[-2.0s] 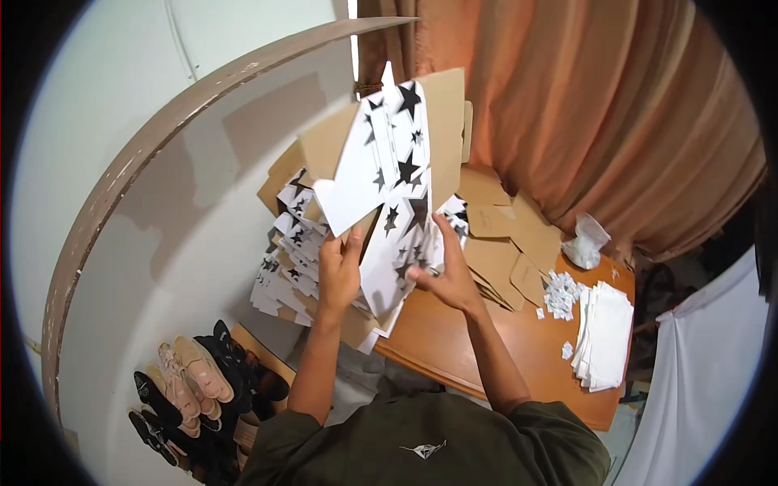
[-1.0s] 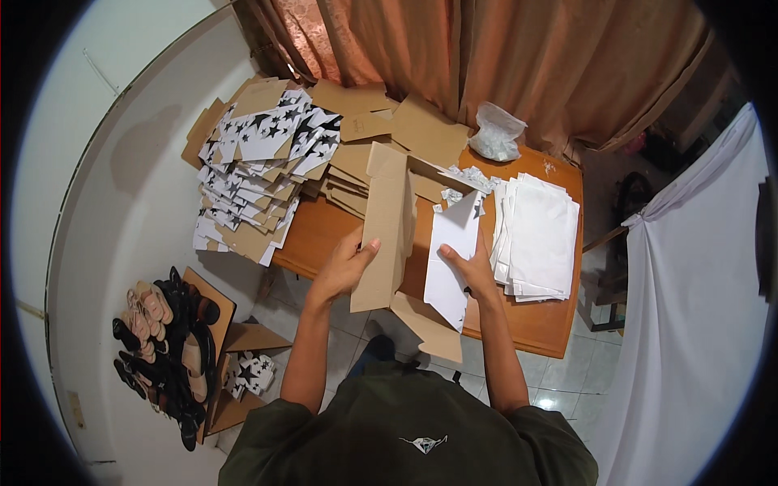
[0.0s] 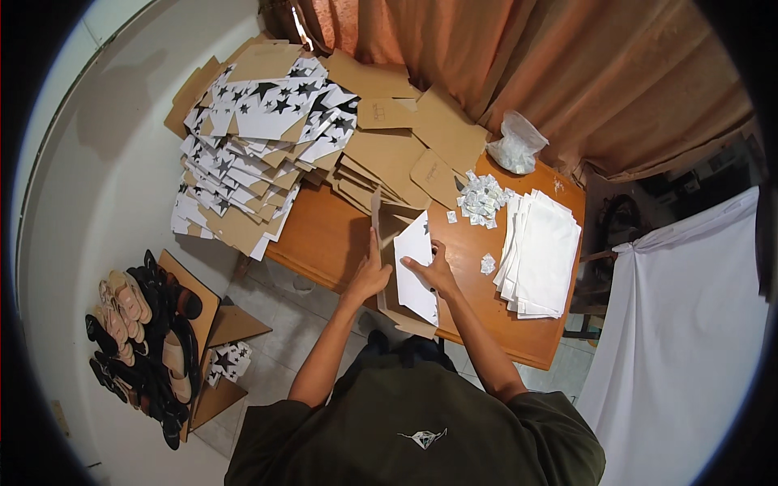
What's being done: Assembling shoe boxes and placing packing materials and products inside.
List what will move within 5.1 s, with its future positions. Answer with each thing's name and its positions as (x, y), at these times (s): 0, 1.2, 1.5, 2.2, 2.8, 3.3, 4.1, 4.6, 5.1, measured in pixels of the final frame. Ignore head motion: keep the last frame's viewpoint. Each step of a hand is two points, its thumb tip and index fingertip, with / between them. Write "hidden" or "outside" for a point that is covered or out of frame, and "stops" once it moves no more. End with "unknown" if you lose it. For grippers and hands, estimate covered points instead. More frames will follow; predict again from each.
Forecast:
white cardboard shoe box with black stars: (407, 261) (400, 258) (397, 252) (398, 252) (401, 246) (406, 249) (402, 260) (401, 268) (402, 260)
left hand: (385, 266)/(368, 228) (393, 260)/(371, 237) (401, 260)/(376, 233) (403, 259)/(379, 236) (400, 250)/(381, 228) (404, 251)/(410, 221) (416, 247)/(415, 232) (425, 265)/(416, 234) (422, 286)/(429, 227)
right hand: (403, 260)/(430, 242) (408, 242)/(417, 228) (405, 233)/(418, 215) (405, 228)/(405, 207) (406, 207)/(416, 192) (449, 246)/(455, 229) (437, 276)/(437, 254) (437, 274)/(436, 255) (446, 257)/(452, 230)

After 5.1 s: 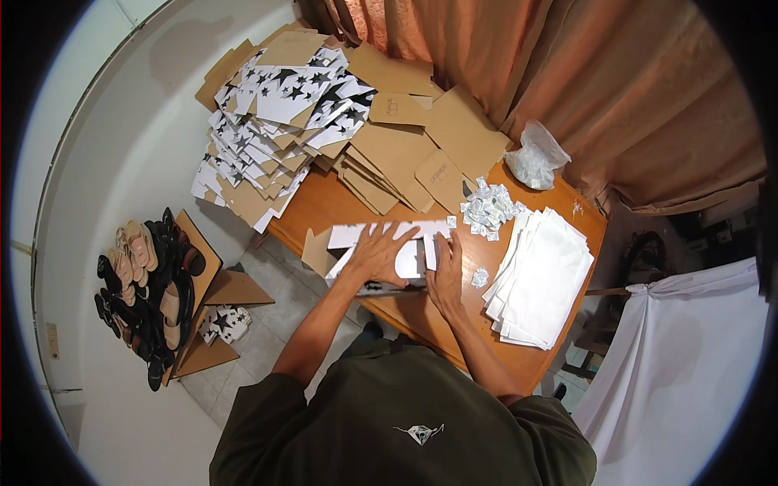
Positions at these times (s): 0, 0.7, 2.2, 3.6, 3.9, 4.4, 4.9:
white cardboard shoe box with black stars: (384, 255) (388, 253) (403, 237) (401, 239) (398, 241) (398, 241) (422, 254)
left hand: (401, 285)/(417, 227) (416, 278)/(417, 225) (384, 247)/(383, 222) (352, 250)/(353, 240) (348, 251)/(349, 242) (350, 244)/(351, 240) (350, 232)/(361, 225)
right hand: (431, 261)/(440, 234) (421, 272)/(455, 243) (409, 215)/(426, 185) (433, 260)/(461, 232) (436, 258)/(454, 238) (442, 248)/(451, 243) (473, 223)/(489, 227)

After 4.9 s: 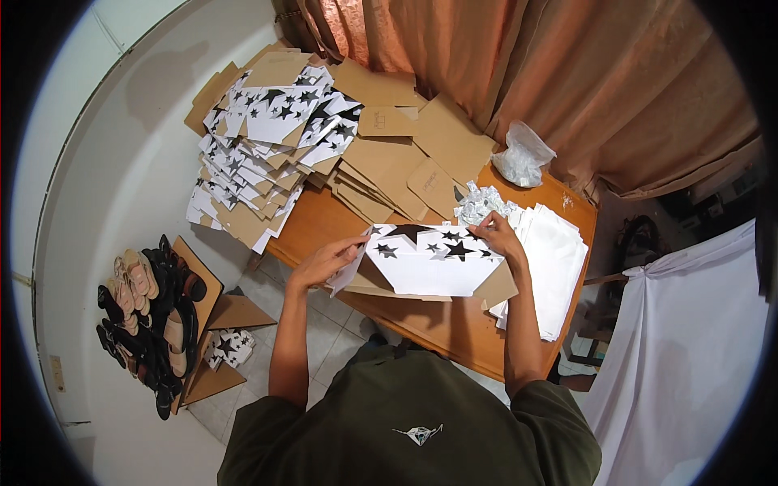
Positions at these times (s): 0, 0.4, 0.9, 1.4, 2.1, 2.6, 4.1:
white cardboard shoe box with black stars: (423, 260) (409, 237) (392, 239) (391, 263) (380, 263) (381, 263) (393, 263)
left hand: (352, 244)/(361, 237) (328, 257)/(331, 230) (389, 239)/(361, 215) (396, 263)/(361, 229) (383, 263)/(361, 238) (382, 262)/(363, 239) (397, 267)/(380, 234)
right hand: (468, 226)/(484, 228) (465, 240)/(470, 249) (435, 256)/(437, 258) (417, 263)/(426, 250) (398, 232)/(410, 214) (398, 233)/(404, 215) (410, 253)/(418, 239)

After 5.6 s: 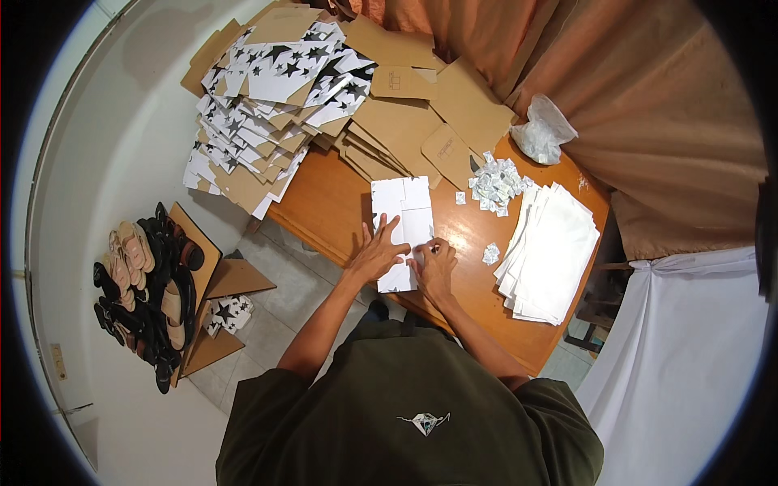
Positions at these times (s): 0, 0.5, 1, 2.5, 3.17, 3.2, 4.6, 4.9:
white cardboard shoe box with black stars: (402, 236) (403, 231) (399, 229) (445, 211) (452, 209) (451, 206) (403, 233) (404, 233)
left hand: (402, 262)/(405, 254) (402, 258)/(408, 229) (426, 236)/(379, 199) (404, 219)/(371, 184) (418, 200)/(392, 166) (419, 197)/(394, 161) (409, 233)/(395, 198) (410, 235)/(396, 199)
right hand: (413, 261)/(425, 242) (411, 258)/(441, 234) (409, 257)/(433, 229) (460, 264)/(506, 234) (500, 268)/(510, 251) (503, 268)/(513, 252) (413, 259)/(428, 235) (416, 213)/(428, 195)

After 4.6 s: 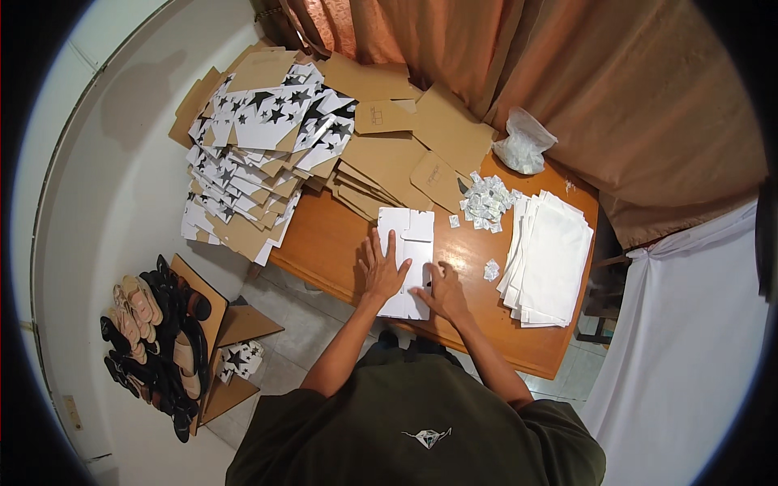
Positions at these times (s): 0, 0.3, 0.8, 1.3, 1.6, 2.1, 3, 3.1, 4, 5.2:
left hand: (411, 262)/(392, 230) (411, 264)/(393, 231) (407, 262)/(393, 230) (406, 263)/(398, 231) (405, 264)/(398, 232) (404, 263)/(396, 231) (398, 271)/(395, 233) (399, 276)/(399, 235) (402, 272)/(384, 245) (404, 271)/(393, 245)
right hand: (418, 287)/(429, 261) (415, 242)/(424, 223) (411, 238)/(424, 222) (411, 236)/(425, 221) (411, 291)/(414, 275) (411, 295)/(411, 284) (406, 288)/(408, 283) (407, 288)/(409, 283) (414, 283)/(432, 264) (417, 265)/(433, 242)

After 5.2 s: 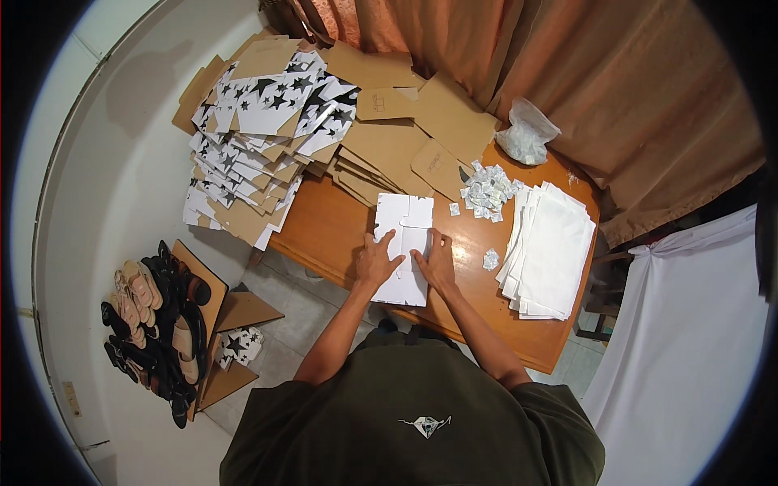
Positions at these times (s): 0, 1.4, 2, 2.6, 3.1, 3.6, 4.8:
right hand: (415, 252)/(431, 230) (402, 252)/(432, 212) (400, 257)/(438, 207) (402, 251)/(436, 209) (399, 252)/(438, 212) (411, 263)/(435, 237) (414, 274)/(437, 247)

